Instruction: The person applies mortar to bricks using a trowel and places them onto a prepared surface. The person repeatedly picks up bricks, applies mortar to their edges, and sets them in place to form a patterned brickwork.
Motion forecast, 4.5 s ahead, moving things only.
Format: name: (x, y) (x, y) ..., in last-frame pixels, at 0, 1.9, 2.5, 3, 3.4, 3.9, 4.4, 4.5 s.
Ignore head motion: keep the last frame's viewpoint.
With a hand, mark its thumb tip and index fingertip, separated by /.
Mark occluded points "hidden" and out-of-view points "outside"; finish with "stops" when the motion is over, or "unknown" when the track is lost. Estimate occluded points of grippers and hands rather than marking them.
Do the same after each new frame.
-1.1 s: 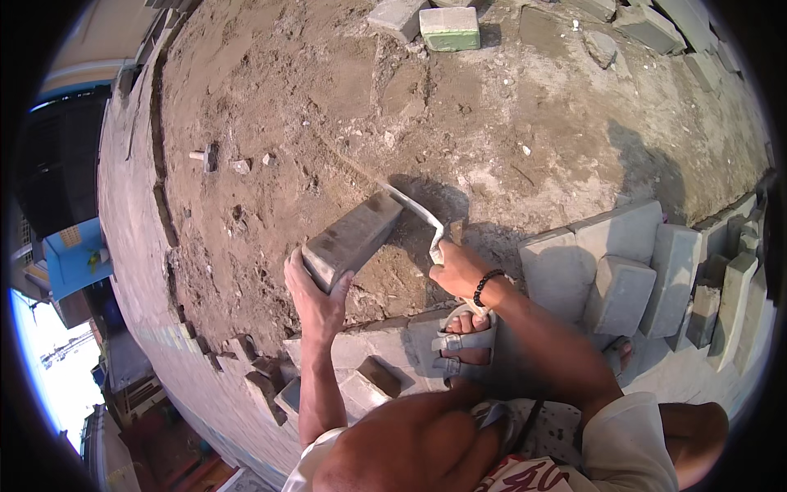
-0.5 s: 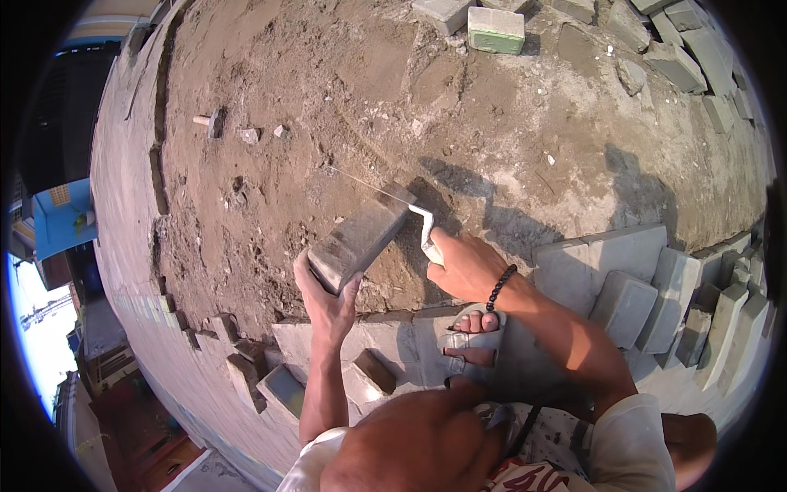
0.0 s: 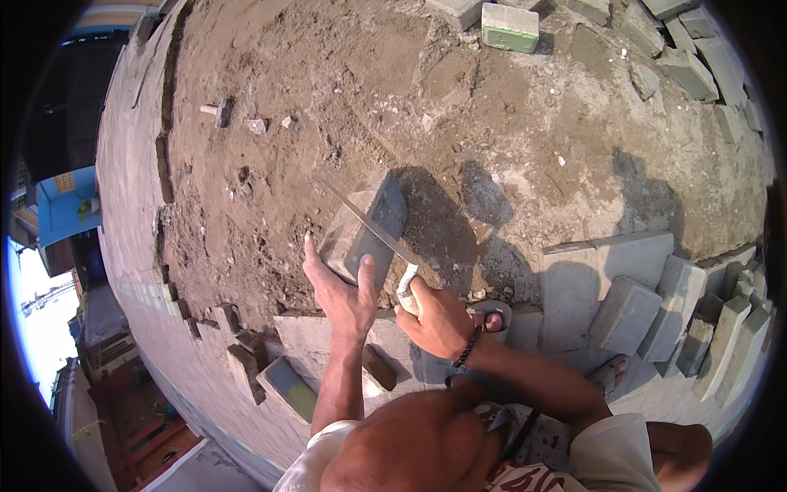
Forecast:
metal trowel with wooden handle: (385, 237) (415, 263) (414, 252) (426, 230) (371, 272) (356, 302) (393, 276) (378, 310)
paving brick with blue face: (365, 230) (370, 285) (373, 280) (344, 295) (347, 301) (353, 302) stops
left hand: (368, 256)/(304, 238) (366, 319)/(336, 285) (373, 306)/(344, 274) (353, 325)/(312, 294) (356, 329)/(318, 304) (363, 331)/(323, 303) stops
right hand: (400, 310)/(408, 286) (429, 316)/(437, 308) (426, 323)/(433, 316) (443, 301)/(448, 287) (399, 333)/(404, 314) (400, 350)/(407, 332) (423, 341)/(428, 322) (422, 358)/(425, 336)

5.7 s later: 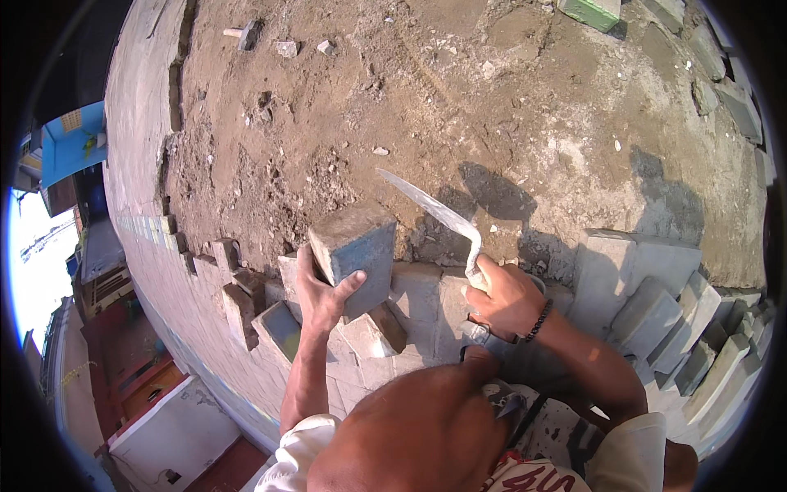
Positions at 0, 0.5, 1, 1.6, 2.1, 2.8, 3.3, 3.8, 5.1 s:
metal trowel with wooden handle: (446, 218) (447, 290) (466, 320) (479, 280) (476, 258) (458, 208) (483, 270) (502, 279) (587, 143)
paving brick with blue face: (355, 256) (384, 224) (406, 234) (412, 225) (424, 229) (436, 255) (428, 223) (434, 216) (361, 232)
left hand: (365, 273)/(328, 238) (340, 216)/(370, 195) (360, 210)/(390, 192) (371, 198)/(403, 183) (385, 204)/(416, 191) (397, 211)/(426, 197) (390, 197)/(416, 184) (390, 191)/(420, 180) (364, 209)/(382, 205)
right hand: (473, 286)/(479, 271) (488, 294)/(489, 276) (522, 306)/(522, 287) (533, 286)/(528, 265) (530, 265)/(530, 248) (518, 233)/(525, 217) (539, 273)/(538, 254) (546, 293)/(546, 272) (580, 226)/(584, 213)

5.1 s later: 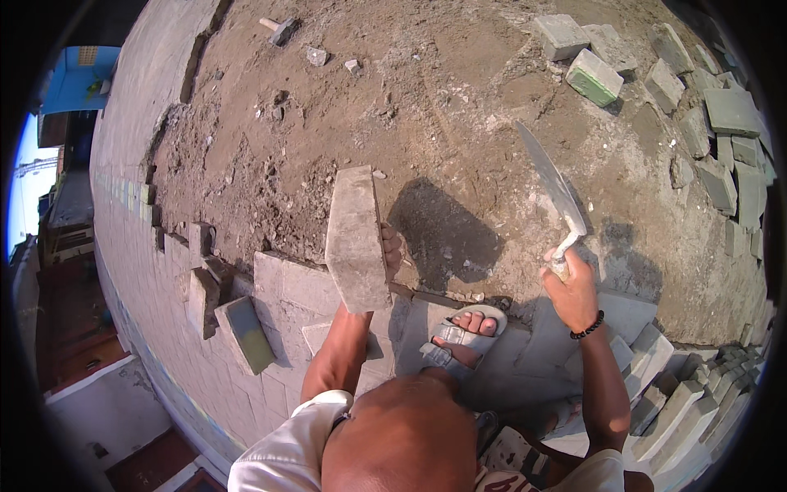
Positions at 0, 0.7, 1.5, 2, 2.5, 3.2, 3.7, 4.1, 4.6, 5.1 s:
metal trowel with wooden handle: (562, 200) (536, 215) (500, 229) (512, 235) (473, 257) (498, 216) (522, 216) (538, 247) (490, 229) (495, 222)
paving brick with blue face: (358, 239) (284, 291) (295, 292) stops
paving brick with green and blue face: (245, 335) (245, 335) (235, 326) (286, 208) (460, 205) (458, 209) (464, 211) (432, 235) (443, 226) (450, 223)
left hand: (353, 224)/(371, 223) (267, 299)/(279, 298) (245, 354)/(228, 356) (271, 254)/(240, 220) (430, 241)/(400, 198) (437, 244)/(391, 203) (421, 252)/(421, 208) (389, 285)/(397, 229) (437, 267)/(413, 205) (434, 259)/(414, 215)
right hand: (545, 270)/(550, 260) (527, 285)/(527, 276) (499, 299)/(500, 288) (502, 309)/(510, 292) (483, 334)/(496, 318) (509, 285)/(520, 272) (510, 276)/(524, 268) (519, 309)/(529, 307) (504, 294)/(515, 285) (503, 281)/(509, 276)

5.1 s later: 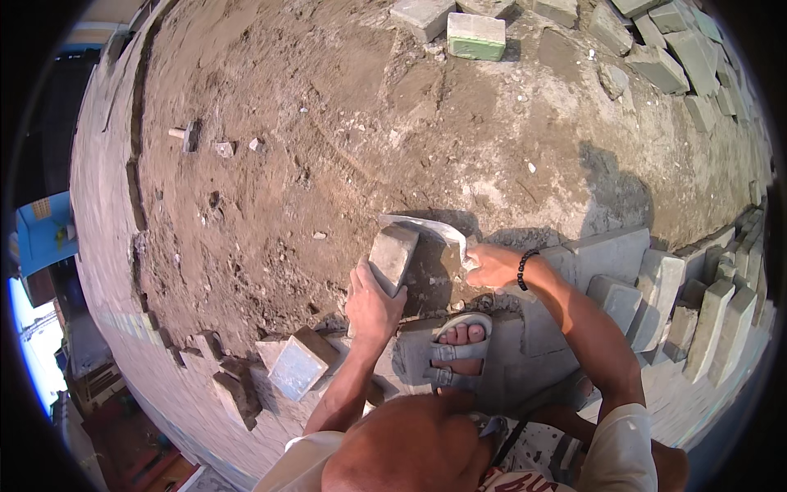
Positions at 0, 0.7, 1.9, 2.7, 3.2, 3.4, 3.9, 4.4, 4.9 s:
metal trowel with wooden handle: (440, 230) (449, 229) (463, 165) (434, 275) (470, 177) (470, 311) (448, 318) (478, 306) (508, 153)
paving brick with green and blue face: (392, 256) (394, 266) (399, 257) (406, 279) (407, 276) (397, 260) (400, 257) (395, 238) (379, 216)
left hand: (401, 289)/(363, 259) (401, 303)/(363, 271) (359, 257)/(389, 241) (367, 269)/(394, 253) (368, 269)/(398, 255) (362, 258)/(388, 246) (368, 252)/(392, 242) (355, 238)/(381, 219) (336, 224)/(361, 202)
right hand: (472, 282)/(478, 273) (490, 299)/(500, 280) (492, 227)/(497, 212) (485, 283)/(492, 266) (494, 235)/(501, 222) (503, 315)/(506, 292) (494, 324)/(489, 301) (497, 316)/(500, 299) (506, 228)/(511, 212)

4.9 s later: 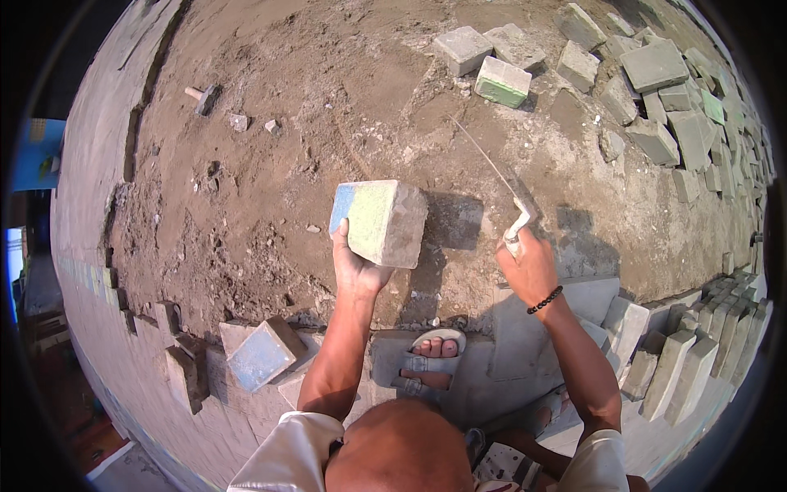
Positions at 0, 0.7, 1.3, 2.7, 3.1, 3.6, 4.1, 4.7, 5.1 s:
metal trowel with wooden handle: (512, 191) (436, 262) (474, 213) (450, 203) (473, 216) (621, 231) (641, 375) (612, 371) (616, 352)
paving brick with green and blue face: (380, 223) (389, 212) (392, 251) (386, 262) (379, 260) (461, 269) (503, 363) (511, 378) (511, 378)
left hand: (339, 220)/(365, 206) (354, 220)/(379, 210) (345, 239)/(386, 228) (340, 245)/(386, 233) (330, 240)/(365, 229) (433, 313)/(484, 237) (490, 394)/(522, 404) (473, 333)/(493, 310) (388, 396)/(374, 368)
right hand: (497, 256)/(503, 243) (460, 289)/(470, 274) (462, 299)/(456, 263) (471, 257)/(480, 245) (477, 268)/(487, 260) (627, 296)/(635, 281) (645, 432)/(655, 420) (610, 422)/(617, 411) (606, 399)/(608, 392)

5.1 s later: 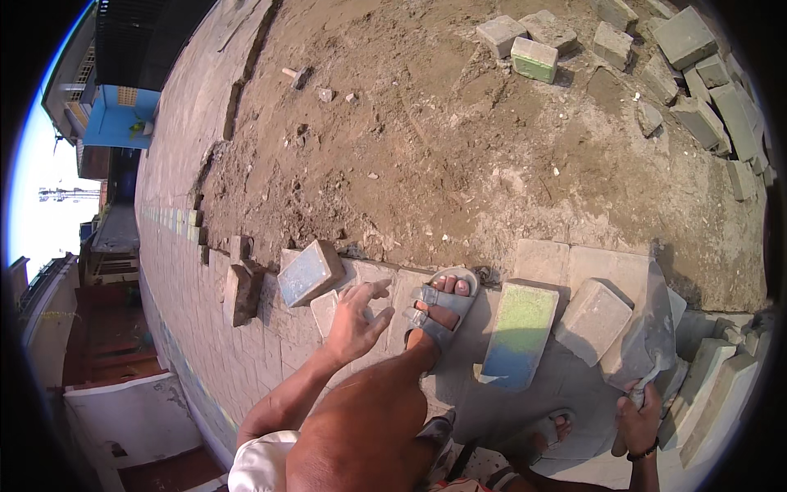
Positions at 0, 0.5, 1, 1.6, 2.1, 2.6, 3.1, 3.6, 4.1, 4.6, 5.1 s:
metal trowel with wooden handle: (643, 342) (643, 322) (645, 316) (605, 323) (540, 368) (481, 367) (485, 349) (460, 260) (414, 241) (466, 222) (451, 208)
dirt-covered paving brick: (240, 295) (240, 295) (240, 295) (240, 295) (245, 290) (230, 294) (252, 275) (397, 229) (408, 222) (411, 217) (394, 213)
left hand: (391, 313)/(386, 282) (387, 431)/(379, 417) (356, 435)/(345, 424) (286, 347)/(263, 327) (251, 326)/(226, 299) (238, 321)/(221, 301) (229, 283)/(224, 253) (378, 218)/(381, 216) (377, 200)/(365, 201) (366, 190)/(368, 198) (347, 180)/(367, 196)
right hand: (622, 397)/(627, 392) (603, 377)/(605, 366) (601, 371)/(601, 359) (582, 403)/(588, 379) (518, 416)/(529, 402) (468, 422)/(482, 405) (457, 407)/(469, 391) (431, 316)/(446, 304) (405, 297)/(422, 284) (450, 265)/(464, 262) (433, 264)/(449, 254)

